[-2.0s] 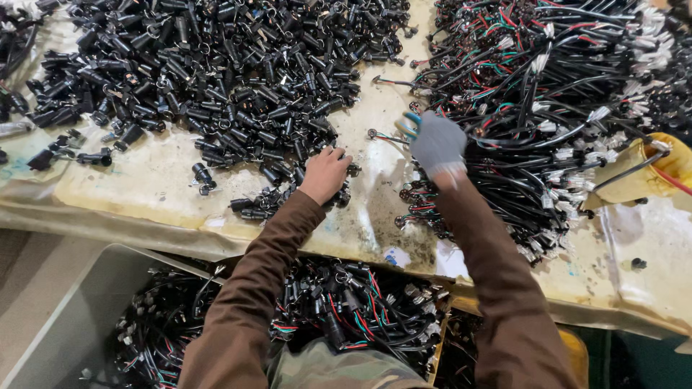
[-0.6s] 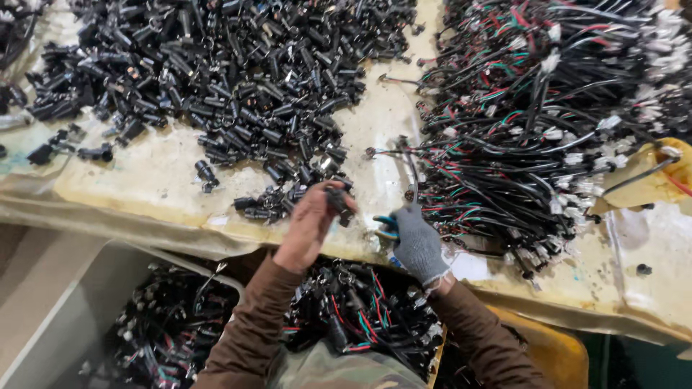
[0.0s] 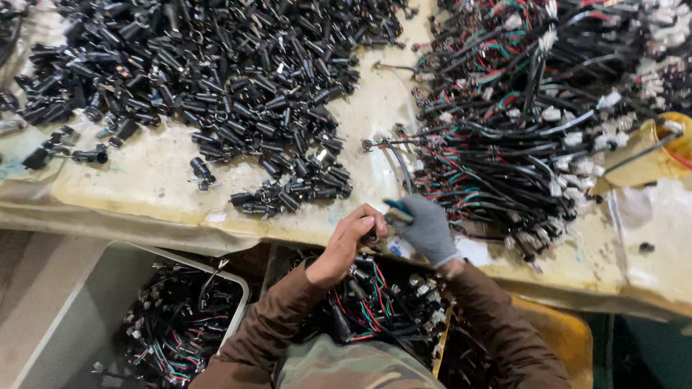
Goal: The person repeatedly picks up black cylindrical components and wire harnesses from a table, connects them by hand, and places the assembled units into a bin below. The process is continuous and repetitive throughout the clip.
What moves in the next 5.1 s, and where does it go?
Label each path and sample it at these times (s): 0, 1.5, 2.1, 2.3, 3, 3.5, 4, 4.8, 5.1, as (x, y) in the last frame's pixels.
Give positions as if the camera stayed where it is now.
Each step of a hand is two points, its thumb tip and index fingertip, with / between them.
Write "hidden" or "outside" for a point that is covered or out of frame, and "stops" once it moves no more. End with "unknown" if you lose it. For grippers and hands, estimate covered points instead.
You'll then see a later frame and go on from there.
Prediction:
blue and yellow handled pliers: (397, 212) (403, 127) (435, 130) (448, 171) (390, 224) (409, 281) (480, 269) (454, 265) (367, 186)
black cylindrical key switch: hidden hidden hidden (325, 134) (358, 238) (372, 277) (385, 297) (387, 297) hidden
black wire harness with colored leads: (402, 168) (414, 328) hidden hidden hidden hidden hidden hidden hidden
black wire harness with colored leads: hidden hidden (399, 128) (415, 160) (422, 188) (377, 251) (399, 236) (396, 229) hidden
black wire harness with colored leads: hidden hidden (375, 152) (375, 152) (375, 152) (375, 152) (375, 152) (375, 152) (397, 154)
left hand: (371, 220)/(380, 230) (356, 335)/(380, 331) (332, 144)/(333, 125) (336, 152)/(330, 140) (351, 225)/(365, 234) (386, 300)/(386, 279) (399, 306)/(397, 287) (389, 314)/(387, 288) (339, 349)/(378, 321)
right hand: (387, 220)/(396, 210) (388, 144)/(405, 139) (410, 132)/(412, 130) (422, 155)/(421, 161) (391, 231)/(391, 218) (400, 279)/(392, 264) (430, 282)/(436, 272) (444, 269)/(433, 280) (362, 188)/(361, 176)

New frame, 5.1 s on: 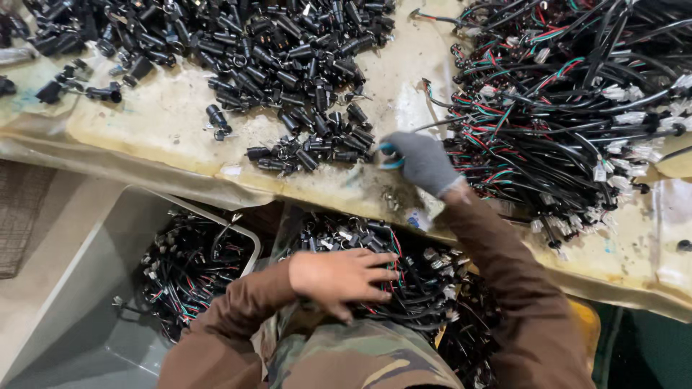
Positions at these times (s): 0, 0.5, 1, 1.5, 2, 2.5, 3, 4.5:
blue and yellow handled pliers: (390, 157) (400, 190) (395, 197) (435, 199) (394, 210) (417, 255) (420, 253) (534, 200)
black cylindrical key switch: hidden (364, 143) (371, 162) (377, 208) (361, 194) (387, 255) (385, 260) hidden
black wire harness with colored leads: (432, 125) (437, 148) (435, 143) (410, 179) (413, 170) (388, 179) (384, 201) hidden
left hand: (349, 322)/(391, 299) (371, 150)/(368, 139) (351, 139)/(385, 152) (378, 192)/(387, 203) (358, 180)/(366, 184) (397, 279)/(403, 258) (397, 285)/(390, 266) (385, 152)/(378, 130)
right hand: (385, 159)/(384, 145) (392, 206)/(395, 185) (400, 203)/(396, 187) (413, 201)/(425, 192) (371, 221)/(384, 209) (404, 267)/(399, 248) (391, 253)/(401, 238) (504, 157)/(507, 156)

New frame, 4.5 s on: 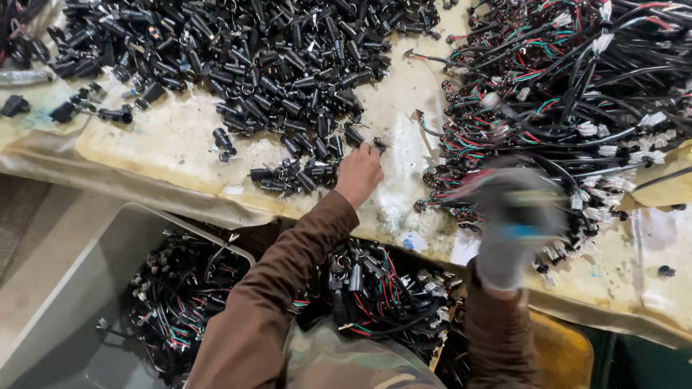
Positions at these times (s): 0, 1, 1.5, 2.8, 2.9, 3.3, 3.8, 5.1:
blue and yellow handled pliers: (522, 216) (405, 222) (456, 247) (501, 312) (491, 302) (350, 229) (343, 260) (374, 203)
black cylindrical key switch: (374, 152) (374, 230) (382, 237) (397, 306) (398, 291) hidden hidden hidden
black cylindrical key switch: hidden (340, 177) (340, 177) (340, 177) (340, 177) (340, 177) (340, 177) (335, 234)
black wire harness with colored leads: (492, 162) (386, 190) (372, 209) (372, 209) (372, 209) (388, 189) (378, 201) (406, 199)
black wire harness with colored leads: hidden hidden (468, 175) (401, 243) (403, 234) hidden hidden hidden
left hand: (384, 173)/(378, 153) (370, 215)/(381, 228) (387, 238)/(394, 243) (423, 324)/(423, 299) (419, 306)/(421, 280) (342, 349)/(387, 326) (343, 348)/(387, 336) (360, 251)/(342, 223)
right hand: (494, 176)/(497, 176) (408, 225)/(409, 211) (421, 237)/(440, 231) (456, 319)/(452, 318) (461, 317)/(450, 310) (349, 234)/(347, 217) (350, 250)/(335, 245) (368, 203)/(374, 190)

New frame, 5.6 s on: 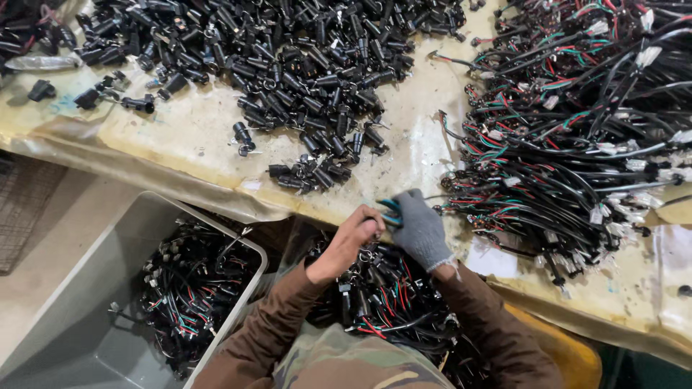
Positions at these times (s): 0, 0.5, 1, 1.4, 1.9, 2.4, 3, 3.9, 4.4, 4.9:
blue and yellow handled pliers: (389, 212) (401, 212) (421, 256) (521, 308) (456, 202) (539, 219) (402, 216) (438, 260) (522, 312) (429, 220)
black cylindrical key switch: (370, 227) (377, 236) (389, 253) (417, 315) hidden hidden hidden hidden hidden hidden
black cylindrical key switch: hidden hidden hidden hidden hidden (341, 172) (386, 230) (395, 258) (416, 313) hidden
black wire harness with colored leads: (435, 198) (439, 200) (401, 208) (437, 245) hidden hidden hidden hidden hidden hidden
black wire harness with colored leads: hidden hidden hidden hidden hidden (492, 209) (448, 189) (429, 209) (446, 246) hidden
left hand: (377, 227)/(380, 225) (398, 249)/(397, 239) (402, 275)/(401, 256) (430, 337)/(425, 314) (363, 347)/(401, 328) (352, 179)/(347, 163) (399, 246)/(400, 230) (409, 276)/(403, 255) (435, 325)/(430, 303) (362, 328)/(399, 303)
right hand: (384, 220)/(392, 200) (387, 221)/(391, 206) (405, 245)/(412, 234) (518, 319)/(479, 319) (454, 206)/(461, 198) (481, 201)/(483, 196) (390, 231)/(400, 216) (409, 247)/(419, 240) (504, 321)/(473, 318) (421, 221)/(429, 209)

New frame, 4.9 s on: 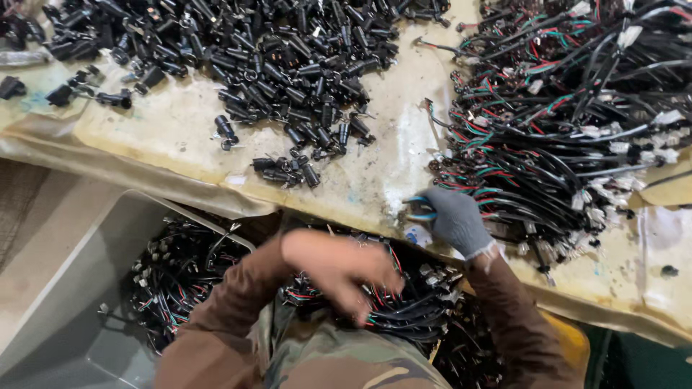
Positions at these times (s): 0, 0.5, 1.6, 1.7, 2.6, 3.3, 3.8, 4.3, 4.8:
blue and yellow handled pliers: (419, 209) (416, 205) (425, 265) (429, 252) (496, 172) (457, 199) (405, 206) (425, 194) (432, 245)
black cylindrical key switch: hidden (357, 131) (390, 261) (388, 253) (357, 248) hidden hidden hidden hidden
black cylindrical key switch: hidden hidden (377, 123) (377, 123) (377, 123) (373, 126) (381, 175) (389, 213) (399, 244)
black wire harness with colored leads: hidden (444, 197) (424, 207) (420, 205) (404, 233) hidden hidden hidden hidden
black wire harness with colored leads: hidden hidden hidden hidden hidden hidden (456, 201) (447, 186) (414, 195)
left hand: (354, 319)/(390, 293) (364, 139)/(358, 124) (402, 287)/(405, 264) (400, 274)/(398, 251) (372, 258)/(388, 249) (362, 127)/(375, 107) (369, 170)/(379, 158) (385, 212)/(392, 213) (398, 273)/(394, 251)
right hand: (412, 210)/(419, 198) (406, 208)/(416, 199) (416, 275)/(407, 259) (399, 247)/(400, 235) (464, 173)/(466, 186) (454, 179)/(447, 169) (407, 214)/(413, 199) (416, 194)/(426, 184) (397, 243)/(402, 232)

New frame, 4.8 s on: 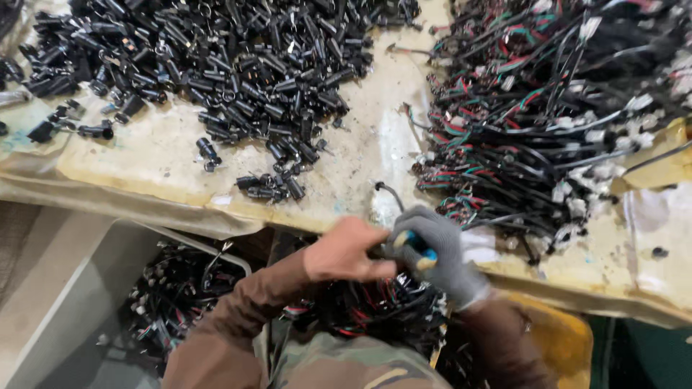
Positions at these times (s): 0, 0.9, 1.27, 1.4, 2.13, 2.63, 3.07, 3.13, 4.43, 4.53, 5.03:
blue and yellow handled pliers: (415, 249) (575, 266) (450, 244) (449, 245) (442, 231) (457, 219) (676, 179) outside (410, 218) (406, 220) (438, 310)
black cylindrical key switch: hidden hidden hidden hidden hidden hidden (378, 99) (378, 98) (391, 253) (401, 250) (410, 303)
black wire harness with colored leads: (396, 200) (438, 325) hidden hidden hidden hidden hidden hidden hidden hidden hidden
black wire harness with colored leads: hidden hidden hidden hidden hidden hidden (588, 185) (657, 176) (483, 182) (479, 182) (480, 243)
left hand: (388, 278)/(382, 257) (366, 347)/(403, 334) (402, 156)/(430, 144) (410, 66)/(408, 16) (360, 91)/(354, 72) (386, 83)/(383, 60) (378, 130)/(382, 113) (379, 124)/(382, 108) (394, 254)/(402, 254) (408, 264)/(410, 252) (412, 330)/(413, 304)
right hand: (382, 249)/(385, 238) (518, 256)/(524, 250) (450, 235)/(448, 221) (453, 237)/(450, 223) (446, 228)/(446, 213) (450, 215)/(458, 201) (622, 162)/(606, 170) outside (408, 227)/(418, 217) (406, 224)/(418, 214) (428, 318)/(428, 299)

